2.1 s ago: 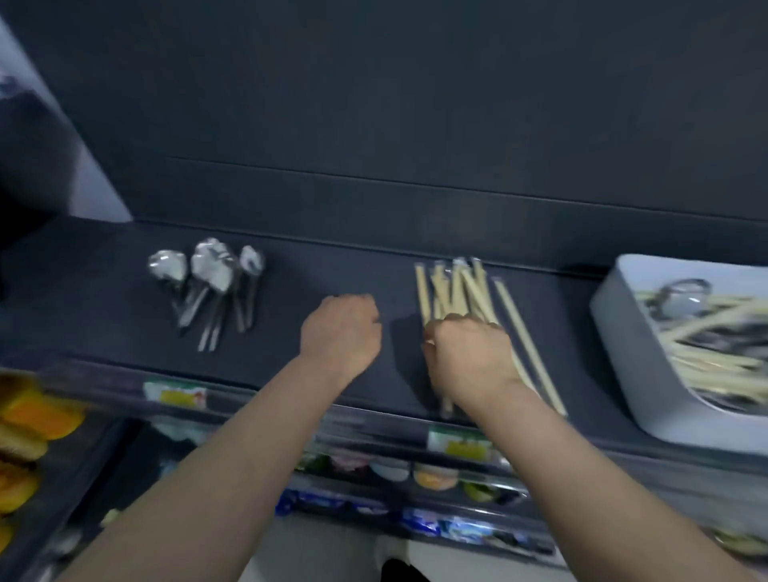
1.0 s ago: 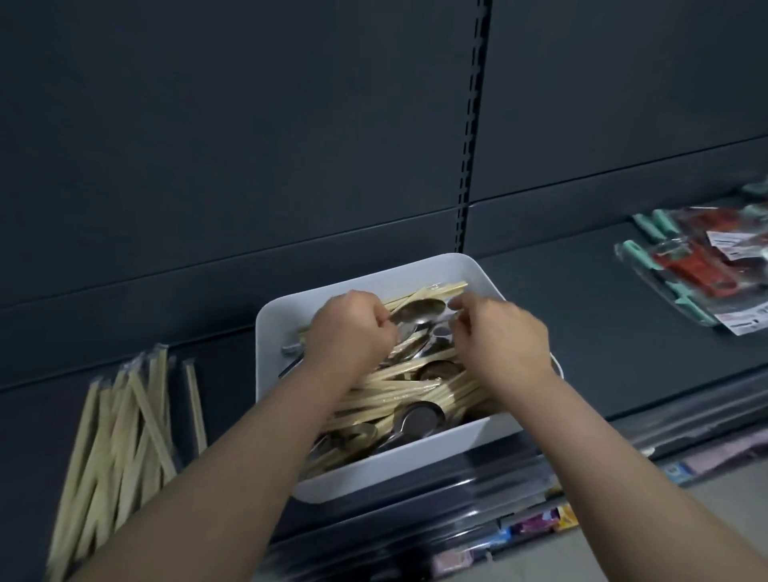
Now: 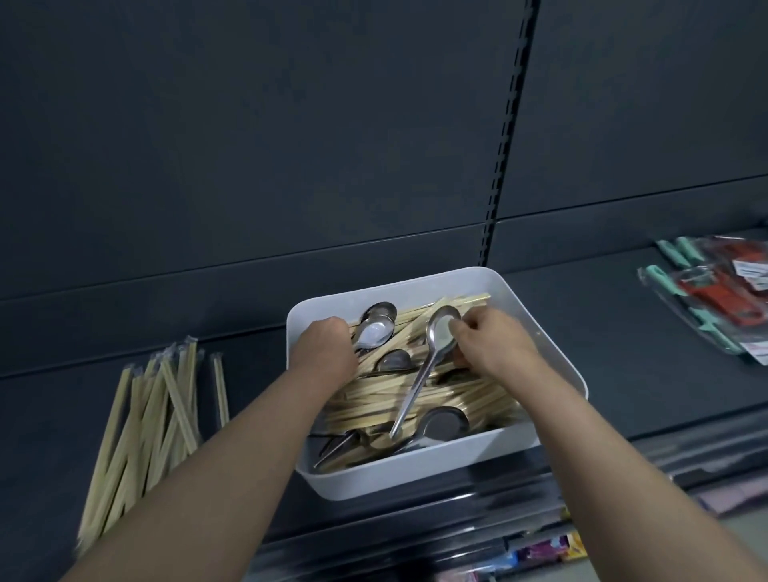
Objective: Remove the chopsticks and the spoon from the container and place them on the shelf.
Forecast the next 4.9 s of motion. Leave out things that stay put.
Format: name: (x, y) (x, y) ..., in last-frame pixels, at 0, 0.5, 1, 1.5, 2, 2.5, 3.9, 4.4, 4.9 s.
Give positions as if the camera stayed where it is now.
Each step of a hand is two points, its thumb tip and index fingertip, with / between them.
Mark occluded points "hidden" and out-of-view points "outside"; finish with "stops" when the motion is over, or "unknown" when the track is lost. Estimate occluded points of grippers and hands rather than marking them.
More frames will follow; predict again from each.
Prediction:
bunch of metal spoons: (370, 332) (362, 312) (100, 341) outside outside outside hidden hidden hidden
metal spoon: (430, 358) (398, 354) (154, 384) outside outside outside hidden hidden hidden
bunch of wrapped chopsticks: hidden hidden hidden hidden hidden hidden (444, 346) (437, 363) (416, 321)
wrapped pair of chopsticks: hidden hidden hidden hidden hidden hidden hidden (461, 384) (494, 326)
left hand: (345, 350)/(342, 352) (348, 327)/(333, 344) (117, 363)/(111, 394) outside outside outside (391, 359)/(385, 350) (405, 377)/(388, 372) (382, 355)/(380, 357)
right hand: (454, 317)/(458, 338) (418, 312)/(426, 330) (198, 331)/(198, 348) outside outside outside (479, 382)/(452, 371) (535, 349)/(504, 340) (567, 338)/(545, 320)

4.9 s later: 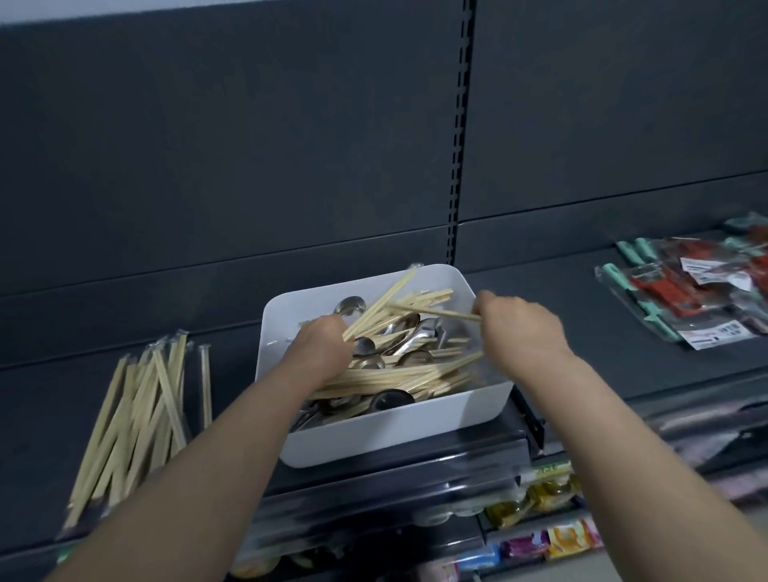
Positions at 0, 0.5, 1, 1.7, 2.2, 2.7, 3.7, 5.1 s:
bunch of wrapped chopsticks: (374, 308) (374, 320) (308, 273) (87, 383) (96, 432) hidden hidden hidden
wrapped pair of chopsticks: (442, 312) (423, 336) (372, 284) (160, 370) hidden hidden hidden hidden
bunch of wrapped chopsticks: hidden hidden hidden hidden hidden hidden (353, 294) (370, 307)
wrapped pair of chopsticks: hidden hidden hidden hidden hidden hidden (377, 360) (433, 285)
left hand: (345, 340)/(344, 342) (338, 349)/(340, 353) (274, 312)/(270, 319) (97, 407)/(103, 416) (101, 407)/(121, 390) (295, 351)/(310, 348) (326, 324)/(326, 328) (355, 322)/(335, 313)
right hand: (502, 321)/(486, 306) (474, 343)/(450, 331) (434, 317)/(426, 305) (192, 395)/(195, 379) (164, 416)/(156, 410) (372, 342)/(359, 335) (420, 347)/(416, 344) (460, 329)/(452, 312)

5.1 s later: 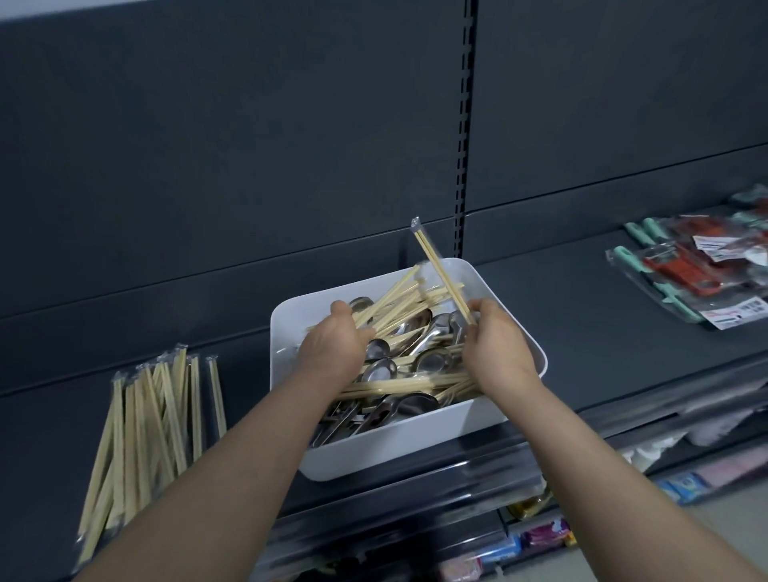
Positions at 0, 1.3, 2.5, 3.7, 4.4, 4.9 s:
bunch of wrapped chopsticks: (382, 307) (127, 389) hidden hidden hidden hidden
wrapped pair of chopsticks: (448, 281) (182, 371) hidden hidden hidden hidden
bunch of wrapped chopsticks: hidden hidden hidden (383, 295) (353, 258) (139, 365)
bunch of wrapped chopsticks: hidden hidden hidden (448, 392) (400, 296) (190, 362)
left hand: (368, 324)/(346, 315) (134, 413)/(142, 422) (288, 340)/(303, 334) (363, 335)/(354, 334) (333, 295)/(339, 303) (150, 396)/(156, 398)
right hand: (479, 324)/(469, 307) (211, 396)/(197, 376) (341, 360)/(333, 349) (465, 383)/(452, 382) (443, 323)/(445, 324) (222, 382)/(219, 367)

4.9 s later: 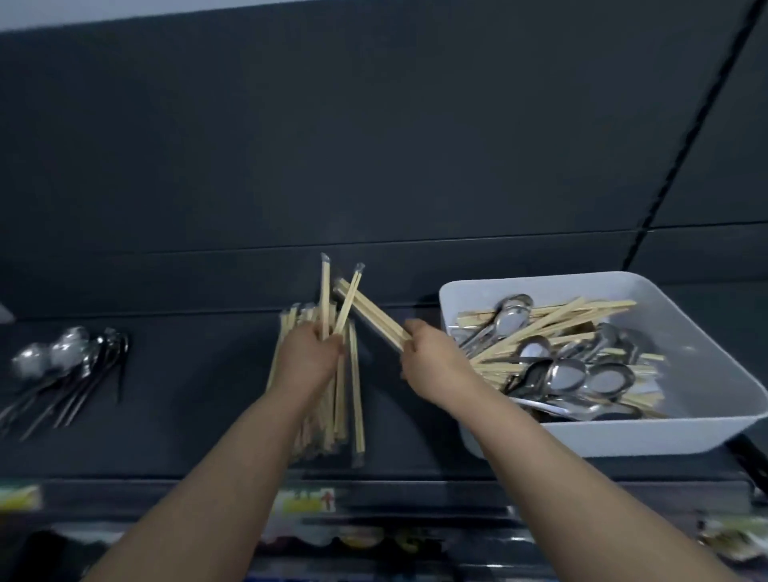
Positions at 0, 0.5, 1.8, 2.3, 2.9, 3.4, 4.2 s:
bunch of wrapped chopsticks: (335, 312) (294, 372) hidden hidden hidden hidden hidden
bunch of wrapped chopsticks: (378, 319) (332, 377) hidden hidden hidden hidden hidden
bunch of metal spoons: hidden hidden (565, 326) (534, 305) (533, 351) (551, 369) (351, 316)
pair of metal spoons: hidden hidden (541, 390) (513, 398) (581, 377) (592, 384) (399, 355)
left hand: (339, 341)/(342, 344) (296, 363)/(304, 359) (521, 332)/(527, 340) (492, 315)/(499, 318) (515, 359)/(502, 352) (524, 405)/(510, 385) (328, 334)/(328, 353)
right hand: (412, 343)/(402, 329) (354, 398)/(351, 399) (647, 342)/(621, 326) (527, 372)/(551, 348) (608, 334)/(588, 326) (612, 376)/(613, 348) (413, 297)/(408, 297)

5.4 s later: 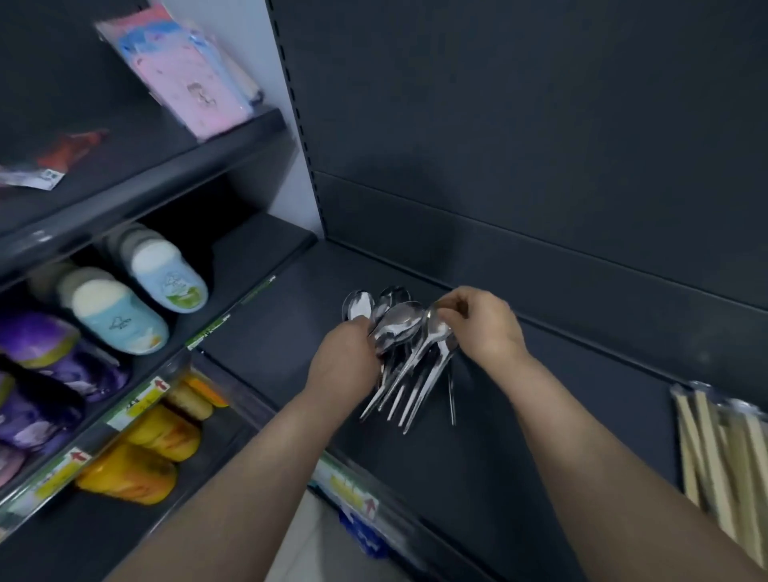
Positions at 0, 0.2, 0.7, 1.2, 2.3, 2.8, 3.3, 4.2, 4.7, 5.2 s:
left hand: (360, 335)/(366, 342) (365, 333)/(365, 319) (422, 381)/(429, 376) outside outside outside outside outside outside outside
right hand: (442, 310)/(434, 312) (438, 305)/(440, 293) (514, 411)/(506, 398) outside unknown

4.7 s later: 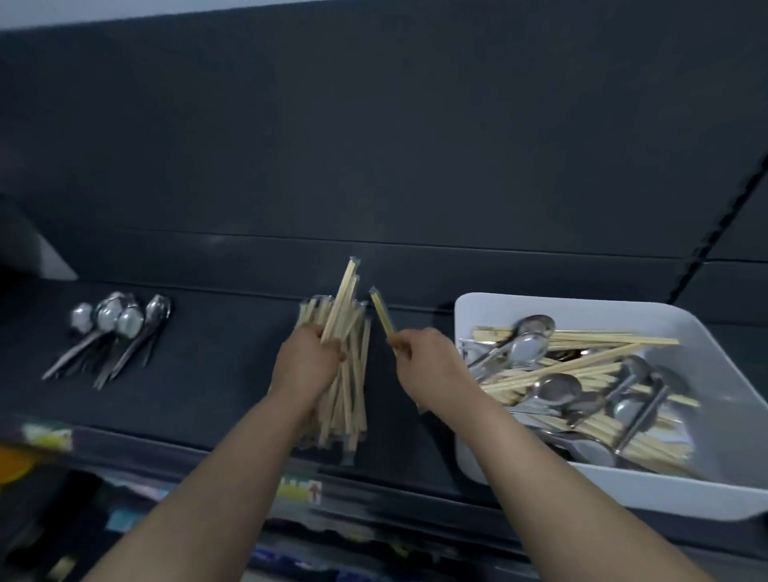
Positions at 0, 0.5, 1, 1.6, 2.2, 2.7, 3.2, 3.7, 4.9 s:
bunch of wrapped chopsticks: (338, 310) (321, 349) hidden hidden hidden hidden hidden hidden hidden
wrapped pair of chopsticks: (391, 336) (372, 363) stops
bunch of metal spoons: hidden hidden (547, 393) (557, 378) (554, 395) (544, 318) (208, 315) (81, 317) hidden
metal spoon: (642, 410) (642, 410) (658, 402) (679, 391) (648, 370) (627, 332) (258, 312) (158, 312) hidden
left hand: (332, 338)/(334, 343) (333, 334)/(338, 327) (516, 375)/(525, 367) (520, 360)/(517, 352) (524, 404)/(518, 377) (523, 337)/(520, 341) (197, 334)/(207, 349) (94, 340)/(101, 348) (494, 342)/(504, 342)
right hand: (403, 348)/(387, 335) (378, 356)/(376, 357) (627, 400)/(607, 391) (653, 410)/(637, 412) (669, 400)/(678, 376) (642, 366)/(629, 355) (274, 332)/(265, 325) (161, 342)/(163, 332) (564, 363)/(550, 349)

